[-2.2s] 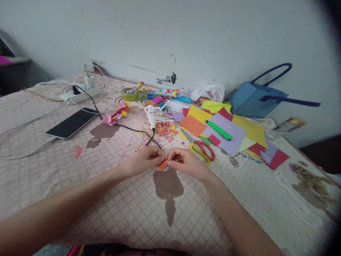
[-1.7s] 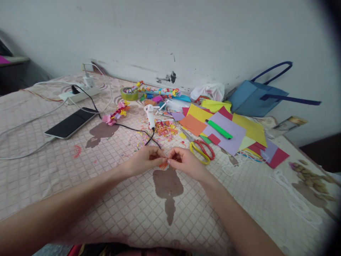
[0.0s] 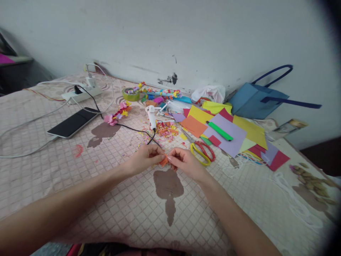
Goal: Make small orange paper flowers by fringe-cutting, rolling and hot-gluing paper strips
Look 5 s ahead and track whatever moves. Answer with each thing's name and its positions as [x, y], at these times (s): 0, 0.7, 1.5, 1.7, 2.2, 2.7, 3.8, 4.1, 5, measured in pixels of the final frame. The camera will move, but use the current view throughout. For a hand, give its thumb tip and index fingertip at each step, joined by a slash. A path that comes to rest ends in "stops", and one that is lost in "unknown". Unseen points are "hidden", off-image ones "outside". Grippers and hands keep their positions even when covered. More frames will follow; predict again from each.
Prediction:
small orange paper strip: [165, 161] [163, 163] [165, 165] [165, 162] [166, 162] [169, 154] stops

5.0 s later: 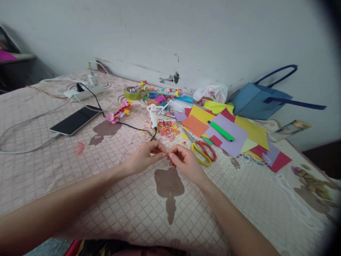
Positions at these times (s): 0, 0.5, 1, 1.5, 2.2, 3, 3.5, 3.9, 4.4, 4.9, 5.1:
small orange paper strip: [168, 155] [168, 152] [166, 153] [165, 150] [163, 148] [168, 145] [163, 149] [163, 149] [163, 156] [165, 159] [164, 160]
left hand: [168, 155]/[167, 156] [167, 149]/[167, 150] [169, 155]/[166, 152] [166, 147]/[163, 148] [167, 152]/[164, 153] [169, 156]/[167, 151] [168, 150]/[165, 152] [168, 153]/[166, 154] [168, 154]/[162, 160] stops
right hand: [169, 154]/[169, 158] [169, 153]/[170, 157] [168, 154]/[168, 158] [171, 151]/[172, 155] [171, 154]/[168, 155] [173, 148]/[174, 152] [170, 153]/[168, 157] [168, 153]/[169, 157] [168, 158]/[169, 160] stops

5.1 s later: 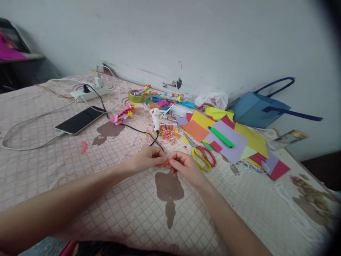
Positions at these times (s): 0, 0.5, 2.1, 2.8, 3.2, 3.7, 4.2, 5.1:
small orange paper strip: [166, 163] [164, 165] [170, 168] stops
thin white string: hidden hidden [249, 164] [256, 158] [186, 143] [186, 144] [199, 143] [200, 146]
left hand: [171, 159]/[164, 164] [171, 158]/[163, 165] [167, 154]/[165, 154] [168, 155]/[166, 154] [185, 150]/[184, 152] [190, 155]/[184, 156] [175, 145]/[171, 145] [172, 149]/[171, 147]
right hand: [169, 160]/[170, 164] [170, 163]/[171, 166] [257, 160]/[259, 156] [267, 149]/[259, 145] [207, 158]/[189, 144] [197, 160]/[188, 143] [226, 146]/[222, 145] [232, 147]/[226, 150]

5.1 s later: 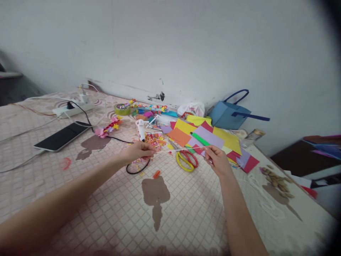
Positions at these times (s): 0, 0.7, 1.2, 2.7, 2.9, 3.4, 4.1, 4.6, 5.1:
thin white string: [180, 149] [172, 150] [181, 156] [177, 150] [178, 148] [181, 144] [174, 142] [177, 142] [170, 136]
red and yellow scissors: [184, 156] [184, 156] [184, 156] [184, 156] [184, 156] [184, 156] [183, 155] [205, 139] [219, 138]
left hand: [156, 155]/[156, 154] [160, 146]/[162, 146] [187, 160]/[184, 159] [177, 154]/[175, 155] [174, 144]/[172, 147] [166, 134]/[168, 135] [167, 133]/[169, 135] [168, 134]/[170, 136] [165, 135]/[165, 135]
right hand: [205, 148]/[203, 150] [186, 154]/[186, 157] [181, 157]/[181, 161] [180, 154]/[180, 158] [183, 156]/[183, 159] [199, 154]/[198, 159] [181, 159]/[186, 153] [201, 136]/[200, 134] [214, 136]/[214, 138]

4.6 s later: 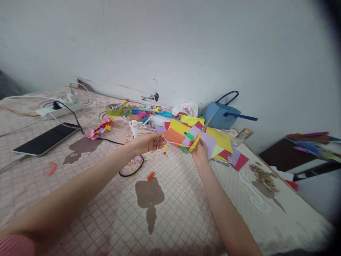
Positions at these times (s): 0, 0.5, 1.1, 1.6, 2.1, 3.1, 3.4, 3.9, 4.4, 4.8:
thin white string: [172, 143] [164, 137] [157, 139] [164, 139] [160, 136] [158, 140] [159, 141] [167, 145] [171, 145] [173, 146]
red and yellow scissors: [198, 139] [211, 138] [185, 145] [183, 147] [179, 149] [177, 147] [176, 147] [179, 148] stops
left hand: [162, 135]/[164, 137] [159, 135]/[159, 135] [158, 129]/[158, 132] [165, 132]/[163, 138] [162, 129]/[163, 130] [164, 130]/[161, 135] [165, 134]/[162, 138] [170, 144]/[165, 145] [171, 147]/[168, 150] [170, 150]/[169, 154]
right hand: [195, 136]/[193, 135] [207, 136]/[207, 138] [193, 142]/[176, 150] [172, 150]/[175, 149] [169, 152]/[170, 153] unknown

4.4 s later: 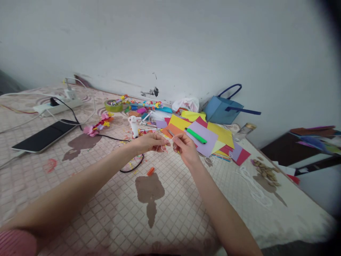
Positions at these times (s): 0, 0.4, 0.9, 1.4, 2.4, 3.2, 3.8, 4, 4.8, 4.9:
thin white string: [171, 141] [173, 142] [176, 142] [177, 143] [177, 146] [180, 141] [174, 142] [171, 138] [165, 141] [165, 141]
left hand: [171, 143]/[168, 146] [170, 145]/[169, 149] [171, 147]/[169, 153] [171, 149]/[168, 155] [165, 154]/[165, 153] [157, 132]/[154, 135] [175, 147]/[173, 149] [173, 140]/[170, 143] [164, 130]/[165, 130] [163, 129]/[164, 129]
right hand: [174, 138]/[175, 140] [183, 134]/[186, 137] [189, 133]/[192, 136] [193, 131]/[194, 136] [195, 131]/[198, 132] [187, 134]/[189, 135] [176, 138]/[177, 139] [179, 137]/[171, 141] [166, 147]/[163, 151] [166, 147]/[163, 151]

